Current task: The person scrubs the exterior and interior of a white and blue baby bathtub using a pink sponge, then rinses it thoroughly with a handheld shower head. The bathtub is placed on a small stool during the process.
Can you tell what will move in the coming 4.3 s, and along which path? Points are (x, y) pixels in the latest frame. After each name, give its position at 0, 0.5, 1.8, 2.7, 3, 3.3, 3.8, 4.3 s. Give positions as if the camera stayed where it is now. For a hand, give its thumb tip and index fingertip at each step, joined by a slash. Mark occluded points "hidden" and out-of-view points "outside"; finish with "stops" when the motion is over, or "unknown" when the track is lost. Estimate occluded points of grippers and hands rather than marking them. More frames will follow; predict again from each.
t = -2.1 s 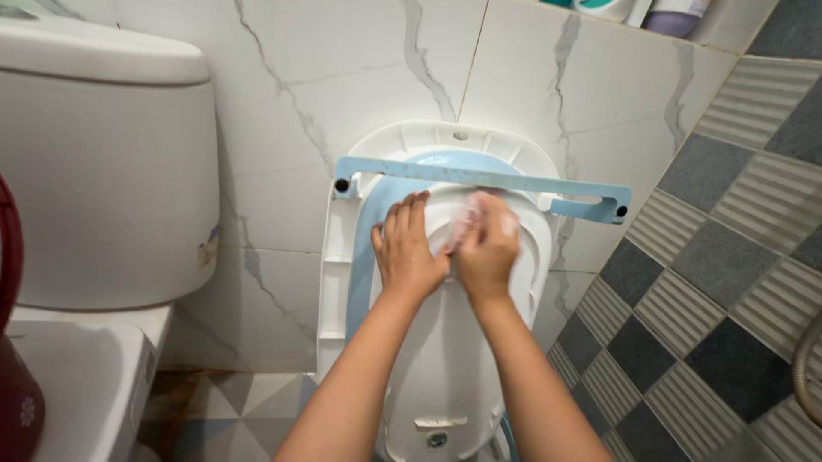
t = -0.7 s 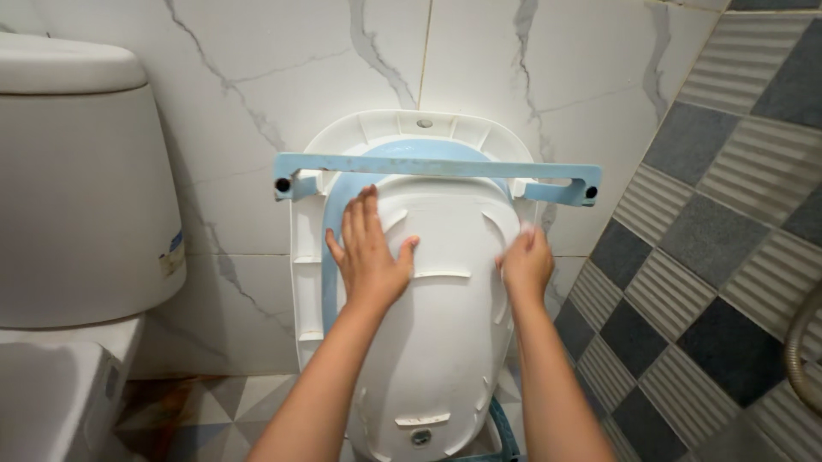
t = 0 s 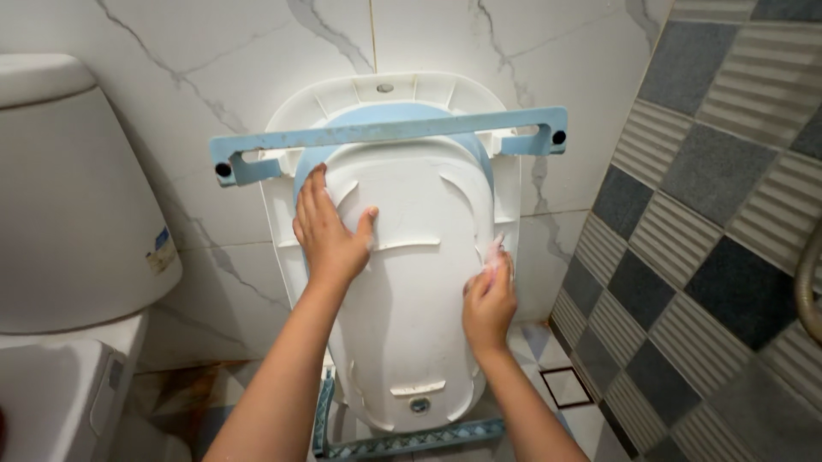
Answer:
pink sponge: (493, 259) (417, 240) (397, 279) (423, 312) (500, 215) (494, 310) (453, 329) (432, 381)
white and blue baby bathtub: (401, 250) (388, 253) (393, 260) (390, 263) (400, 267) (403, 265) (405, 269) (400, 258)
left hand: (374, 213)/(319, 166) (373, 216)/(315, 170) (376, 222)/(323, 177) (374, 225)/(319, 178) (380, 254)/(402, 211) (423, 259)/(410, 211) (391, 365)/(400, 321) (365, 393)/(367, 351)
right hand: (492, 268)/(501, 243) (431, 256)/(419, 233) (409, 302)/(389, 282) (440, 334)/(422, 312) (501, 229)/(505, 201) (507, 301)/(507, 289) (461, 340)/(456, 329) (436, 384)/(425, 375)

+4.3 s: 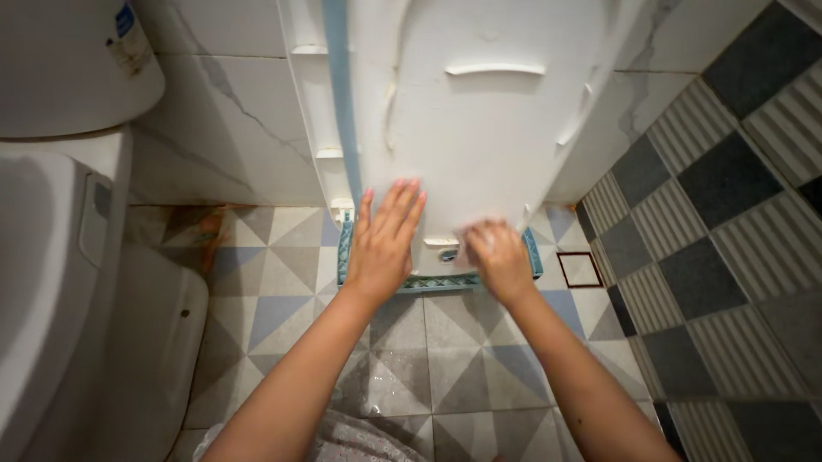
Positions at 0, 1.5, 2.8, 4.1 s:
pink sponge: (473, 240) (402, 254) (374, 215) hidden
white and blue baby bathtub: (475, 83) (477, 93) (442, 96) (465, 74)
left hand: (399, 235)/(412, 191) (390, 231)/(353, 189) (411, 168)/(305, 77) (421, 138)/(332, 77)
right hand: (476, 244)/(467, 231) (416, 253)/(406, 244) (385, 230)/(370, 222) (397, 263)/(383, 253)

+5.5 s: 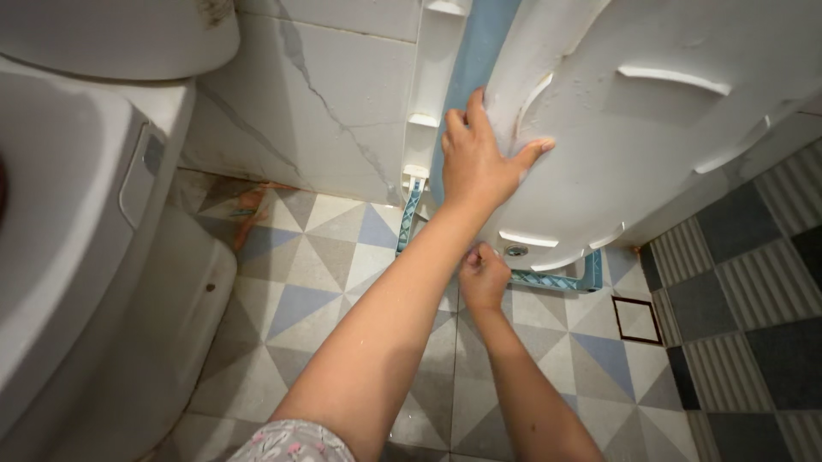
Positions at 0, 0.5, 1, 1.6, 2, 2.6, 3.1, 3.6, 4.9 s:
pink sponge: (471, 257) (532, 268) (499, 267) (490, 259) (507, 269) (489, 259) (516, 284) (508, 261) (512, 285)
white and blue baby bathtub: (629, 100) (629, 97) (638, 100) (637, 108) (635, 115) (633, 114) (627, 119) (631, 117) (639, 117)
left hand: (550, 148)/(472, 88) (541, 148)/(467, 91) (545, 152)/(473, 93) (543, 158)/(474, 97) (544, 156)/(474, 95) (541, 161)/(475, 101) (536, 160)/(469, 101) (541, 159)/(476, 100) (552, 160)/(483, 99)
right hand: (475, 255)/(478, 260) (545, 270)/(551, 281) (516, 269)/(523, 278) (506, 257)/(518, 265) (519, 273)/(535, 278) (498, 264)/(501, 259) (527, 278)/(532, 283) (504, 258)/(508, 261) (514, 294)/(512, 282)

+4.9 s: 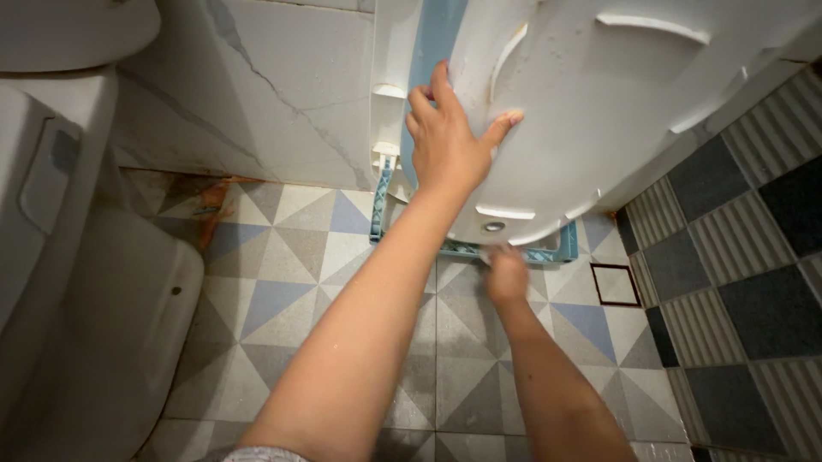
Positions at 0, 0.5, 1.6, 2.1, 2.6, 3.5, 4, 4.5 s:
pink sponge: (496, 254) (538, 211) (454, 227) (459, 227) (465, 224) (473, 228) (444, 237) (449, 219)
white and blue baby bathtub: (604, 64) (599, 57) (602, 56) (602, 49) (594, 53) (614, 40) (608, 42) (610, 46)
left hand: (517, 122)/(438, 62) (508, 116)/(426, 55) (507, 122)/(427, 63) (509, 122)/(426, 62) (505, 125)/(426, 65) (507, 125)/(425, 62) (501, 132)/(423, 69) (504, 131)/(424, 66)
right hand: (498, 264)/(495, 251) (540, 230)/(542, 213) (458, 240)/(453, 226) (467, 216)/(471, 219) (478, 216)/(473, 215) (490, 217)/(483, 214) (459, 226)/(462, 226) (453, 216)/(452, 212)

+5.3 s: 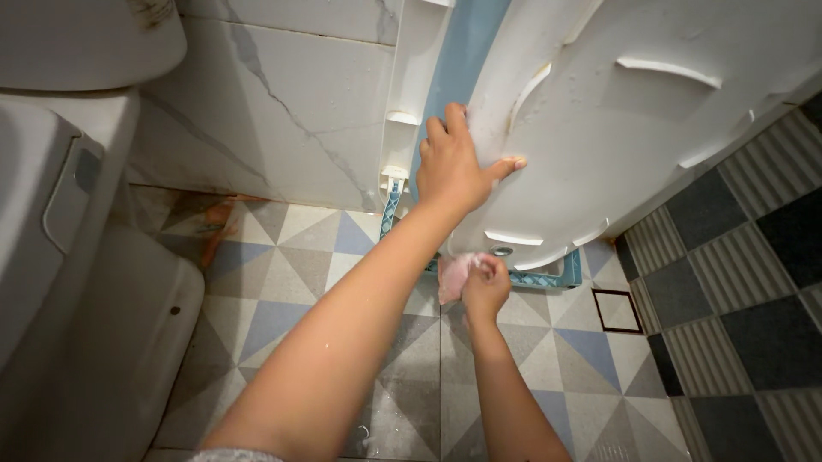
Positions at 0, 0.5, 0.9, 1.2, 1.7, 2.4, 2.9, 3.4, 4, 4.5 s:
pink sponge: (457, 275) (436, 238) (444, 232) (445, 233) (437, 239) (461, 268) (502, 279) (496, 284) (531, 276) (570, 242)
left hand: (521, 168)/(461, 114) (517, 168)/(460, 118) (516, 168)/(457, 123) (518, 169)/(459, 125) (511, 175)/(453, 134) (491, 188)/(439, 129) (489, 190)/(435, 133) stops
right hand: (474, 262)/(479, 255) (446, 228)/(454, 226) (458, 215)/(449, 204) (456, 223)/(449, 208) (450, 224)/(443, 213) (473, 253)/(485, 268) (519, 266)/(533, 281) (513, 273)/(522, 282) (549, 260)/(565, 276) (591, 228)/(608, 255)

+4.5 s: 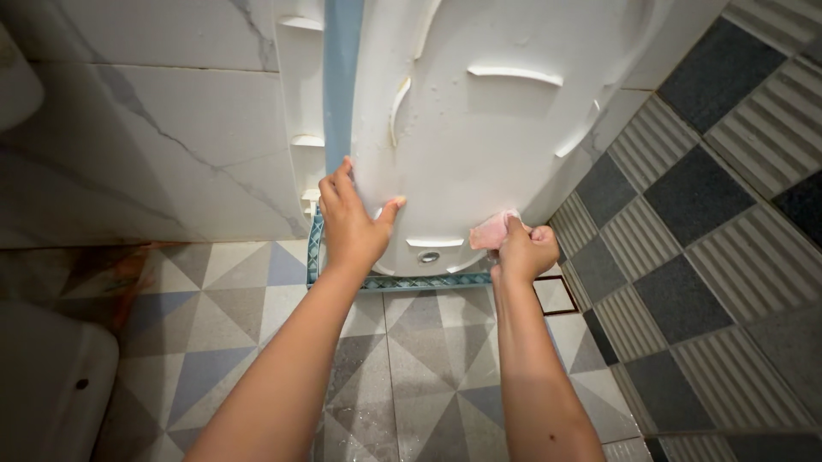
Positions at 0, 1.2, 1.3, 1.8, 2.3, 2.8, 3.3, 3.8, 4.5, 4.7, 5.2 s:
pink sponge: (493, 231) (540, 178) (580, 143) (432, 264) (424, 286) (507, 206) (648, 70) outside (526, 72) (539, 25) (535, 82)
white and blue baby bathtub: (488, 92) (479, 75) (476, 75) (464, 79) (499, 87) (496, 79) (475, 64) (430, 20) outside outside outside
left hand: (401, 202)/(343, 159) (396, 200)/(344, 160) (397, 197)/(343, 157) (385, 198)/(328, 160) (398, 211)/(332, 178) (380, 211)/(304, 167) (386, 131)/(297, 77) (333, 97)/(275, 67) (327, 72)/(259, 66) (326, 78)/(259, 77) (325, 78)/(262, 82)
right hand: (508, 215)/(527, 235) (556, 162)/(559, 165) (570, 139)/(576, 136) (446, 253)/(440, 246) (424, 276)/(423, 272) (591, 128)/(576, 131) (663, 16)/(650, 37) outside (535, 72)/(527, 62) (545, 32)/(540, 2) (539, 82)/(542, 58)

